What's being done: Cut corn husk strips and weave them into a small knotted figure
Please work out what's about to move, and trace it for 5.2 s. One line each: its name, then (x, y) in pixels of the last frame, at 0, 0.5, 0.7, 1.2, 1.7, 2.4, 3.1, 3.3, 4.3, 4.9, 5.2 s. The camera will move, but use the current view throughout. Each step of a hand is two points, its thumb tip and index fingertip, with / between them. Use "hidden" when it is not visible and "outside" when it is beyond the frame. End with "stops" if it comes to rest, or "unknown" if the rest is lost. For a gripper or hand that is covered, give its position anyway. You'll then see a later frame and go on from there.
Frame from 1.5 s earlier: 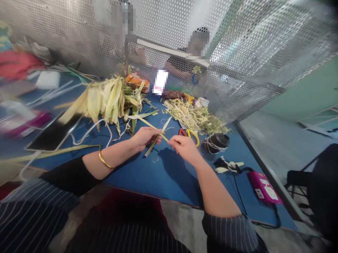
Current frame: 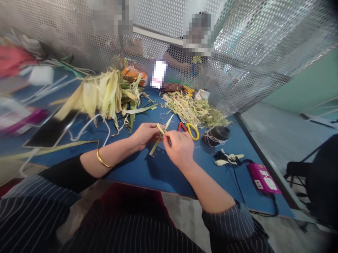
woven corn husk strips: (162, 132) (164, 129) (163, 130) (164, 126) (167, 133) (162, 129) (168, 131) (166, 130) (166, 132) (168, 139) (172, 147)
left hand: (166, 129)/(165, 133) (166, 132)/(167, 130) (167, 131)/(168, 131) (169, 131)/(167, 130) (171, 133)/(172, 133) (165, 132)/(165, 130) (170, 136)/(169, 135) (166, 132)/(165, 133) (166, 134)/(166, 134) (165, 140)/(169, 143) (168, 150)/(167, 154)
right hand: (167, 137)/(165, 138) (168, 135)/(168, 139) (168, 136)/(167, 138) (160, 140)/(156, 139) (169, 130)/(169, 135) (165, 137)/(163, 138) (173, 130)/(174, 132) (174, 133)/(173, 130) (170, 133)/(169, 136) (169, 133)/(169, 136) (172, 131)/(171, 134)

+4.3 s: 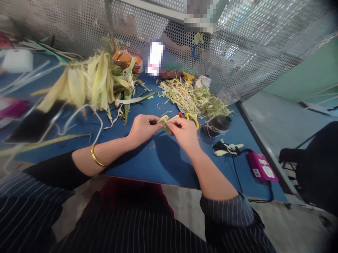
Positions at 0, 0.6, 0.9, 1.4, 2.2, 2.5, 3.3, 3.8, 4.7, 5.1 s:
woven corn husk strips: (164, 123) (166, 130) (169, 138) (170, 140) (158, 115) (158, 114) (162, 116) (162, 115) (167, 137) (163, 127)
left hand: (163, 125)/(164, 125) (163, 132)/(166, 134) (165, 142)/(165, 146) (174, 145)/(167, 150) (164, 117)/(163, 120) (164, 113)/(162, 119) (169, 122)/(165, 124) (166, 119)/(165, 116) (174, 140)/(170, 145) (170, 125)/(164, 133)
right hand: (167, 124)/(167, 127) (167, 124)/(166, 127) (169, 121)/(169, 124) (166, 121)/(167, 125) (182, 112)/(179, 115) (154, 125)/(154, 130) (158, 125)/(155, 133) (155, 132)/(154, 137) (167, 121)/(168, 124) (169, 119)/(169, 124)

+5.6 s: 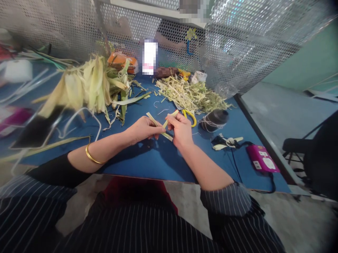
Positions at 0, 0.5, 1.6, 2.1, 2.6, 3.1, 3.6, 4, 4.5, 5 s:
woven corn husk strips: (163, 129) (156, 119) (158, 114) (157, 115) (160, 124) (160, 129) (163, 132) (161, 115) (157, 114) (155, 114)
left hand: (167, 131)/(164, 135) (162, 120)/(158, 124) (161, 117)/(158, 113) (157, 115)/(158, 115) (166, 124)/(166, 127) (165, 134)/(165, 136) (166, 137)/(158, 141) (162, 117)/(166, 117) (161, 118)/(160, 115) (158, 114)/(158, 115)
right hand: (167, 114)/(168, 120) (159, 122)/(163, 127) (155, 126)/(156, 134) (170, 114)/(169, 120) (164, 116)/(164, 121) (160, 120)/(161, 121) (161, 120)/(165, 127) (179, 110)/(176, 117) (157, 124)/(159, 131) (156, 126)/(159, 128)

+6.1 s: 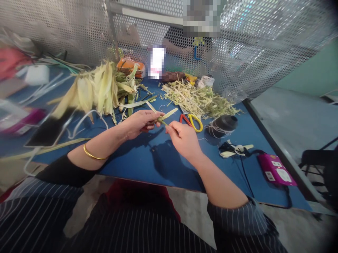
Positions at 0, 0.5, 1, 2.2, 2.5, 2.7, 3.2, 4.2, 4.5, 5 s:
woven corn husk strips: (160, 119) (160, 124) (161, 123) (165, 123) (167, 138) (170, 134) (167, 129) (162, 121) (162, 122) (162, 118)
left hand: (163, 114)/(165, 118) (162, 123)/(159, 127) (169, 123)/(166, 128) (170, 124)/(171, 128) (173, 141)/(171, 143) (174, 136)/(171, 141) (171, 124)/(171, 134) (167, 121)/(165, 127) (168, 122)/(163, 129) (161, 118)/(168, 117)
right hand: (167, 127)/(169, 135) (161, 134)/(161, 123) (157, 137)/(159, 144) (178, 116)/(177, 124) (164, 127)/(165, 131) (169, 123)/(173, 130) (182, 113)/(179, 115) (167, 125)/(171, 133) (167, 128)/(171, 139) (171, 120)/(167, 119)

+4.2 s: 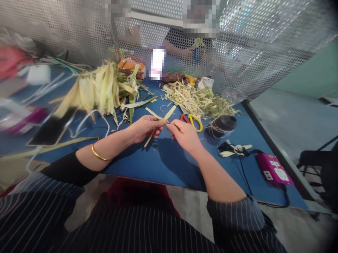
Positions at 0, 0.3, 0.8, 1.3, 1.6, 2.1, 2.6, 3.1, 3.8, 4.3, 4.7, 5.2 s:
woven corn husk strips: (163, 120) (163, 122) (163, 118) (165, 120) (165, 120) (160, 116) (164, 121) (167, 132) (160, 117) (165, 119) (166, 112) (158, 114)
left hand: (168, 121)/(166, 126) (169, 122)/(164, 128) (163, 117)/(168, 117) (165, 121)/(168, 120) (167, 122)/(168, 121) (163, 113)/(167, 115) (166, 121)/(168, 120) (173, 134)/(171, 137) (164, 118)/(166, 116) (167, 122)/(169, 118) (162, 123)/(166, 111) (162, 115)/(163, 113)
right hand: (168, 124)/(172, 133) (168, 127)/(172, 138) (172, 119)/(168, 119) (172, 125)/(168, 129) (171, 125)/(167, 128) (173, 122)/(173, 118) (177, 115)/(172, 120) (172, 120)/(171, 125) (174, 121)/(173, 117) (161, 130)/(162, 136) (169, 124)/(169, 130) (167, 127)/(167, 132)

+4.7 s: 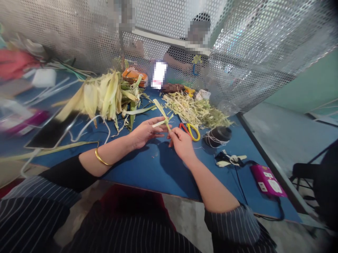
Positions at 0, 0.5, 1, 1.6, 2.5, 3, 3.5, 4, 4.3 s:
woven corn husk strips: (166, 121) (158, 122) (169, 143) (164, 143) (164, 130) (166, 128) (167, 132) (162, 131) (163, 129)
left hand: (163, 131)/(166, 119) (163, 123)/(164, 121) (175, 145)/(171, 152) (169, 137)/(167, 146) (167, 131)/(167, 130) (168, 134)/(170, 132) (167, 131)/(169, 130) (164, 127)/(166, 128) (160, 121)/(165, 126)
right hand: (169, 132)/(169, 138) (167, 135)/(167, 140) (173, 129)/(173, 128) (170, 134)/(170, 137) (165, 137)/(162, 136) (158, 142)/(155, 142) (171, 133)/(170, 135) (164, 139)/(161, 139) (166, 138)/(165, 138)

